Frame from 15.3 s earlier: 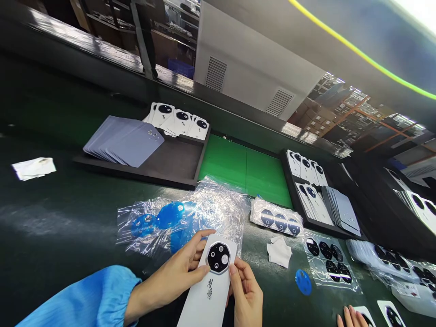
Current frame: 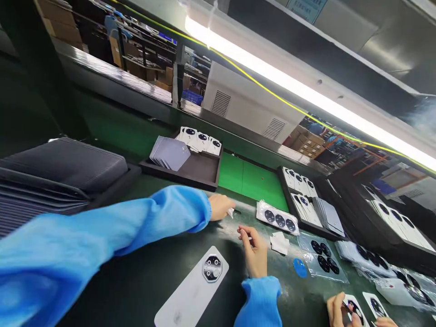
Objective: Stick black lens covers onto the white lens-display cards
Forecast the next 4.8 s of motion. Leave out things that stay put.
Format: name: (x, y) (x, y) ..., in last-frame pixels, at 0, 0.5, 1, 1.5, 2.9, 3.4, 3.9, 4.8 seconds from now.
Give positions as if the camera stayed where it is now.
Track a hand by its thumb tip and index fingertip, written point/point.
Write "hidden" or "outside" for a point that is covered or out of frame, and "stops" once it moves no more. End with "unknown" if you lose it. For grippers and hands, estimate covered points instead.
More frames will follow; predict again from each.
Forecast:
white lens-display card: (193, 292) (193, 292) (193, 292) (193, 292) hidden (226, 252) stops
clear sheet of six black lens covers: (278, 219) (278, 219) (278, 219) (278, 219) (278, 219) (278, 220) (281, 220) (259, 219)
crumpled white wiping cloth: (231, 213) (220, 205) (216, 201) (212, 205) stops
left hand: (231, 212)/(229, 206) (221, 208)/(220, 202) (213, 204)/(213, 200) (191, 282)/(207, 269) unknown
right hand: (242, 229)/(235, 230) (234, 234)/(228, 235) (233, 233)/(227, 235) (235, 241)/(231, 237) (265, 222)/(267, 221) (262, 221)/(264, 216) (279, 233)/(284, 226) (287, 228)/(282, 224)

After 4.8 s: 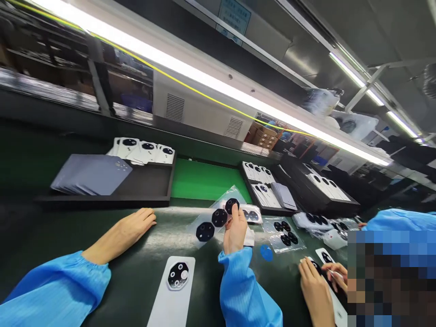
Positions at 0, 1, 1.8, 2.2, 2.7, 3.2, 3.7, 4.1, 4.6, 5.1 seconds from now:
clear sheet of six black lens covers: (218, 219) (201, 204) (194, 207) (188, 221) (196, 211) (165, 210) (177, 210) (188, 212) stops
left hand: (150, 220)/(154, 227) (201, 194)/(207, 192) (191, 187)/(194, 194) (194, 190)/(198, 197) (189, 191)/(190, 187) (190, 172)/(190, 184) (211, 185)/(208, 194) (217, 237)/(217, 248) (182, 188)/(185, 189) (183, 191)/(181, 194)
right hand: (245, 219)/(242, 216) (204, 196)/(197, 198) (197, 199)/(191, 197) (204, 196)/(200, 195) (219, 186)/(218, 194) (202, 196)/(199, 194) (206, 198)/(206, 192) unknown

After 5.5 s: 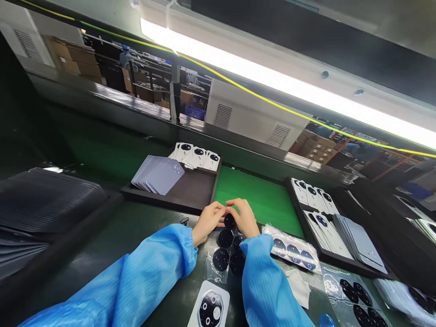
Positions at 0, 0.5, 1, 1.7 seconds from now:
left hand: (227, 206)/(227, 210) (228, 204)/(228, 206) (231, 205)/(229, 203) (240, 221)/(239, 218)
right hand: (228, 205)/(223, 205) (228, 213)/(222, 217) (237, 239)/(228, 241) (234, 240)/(228, 242)

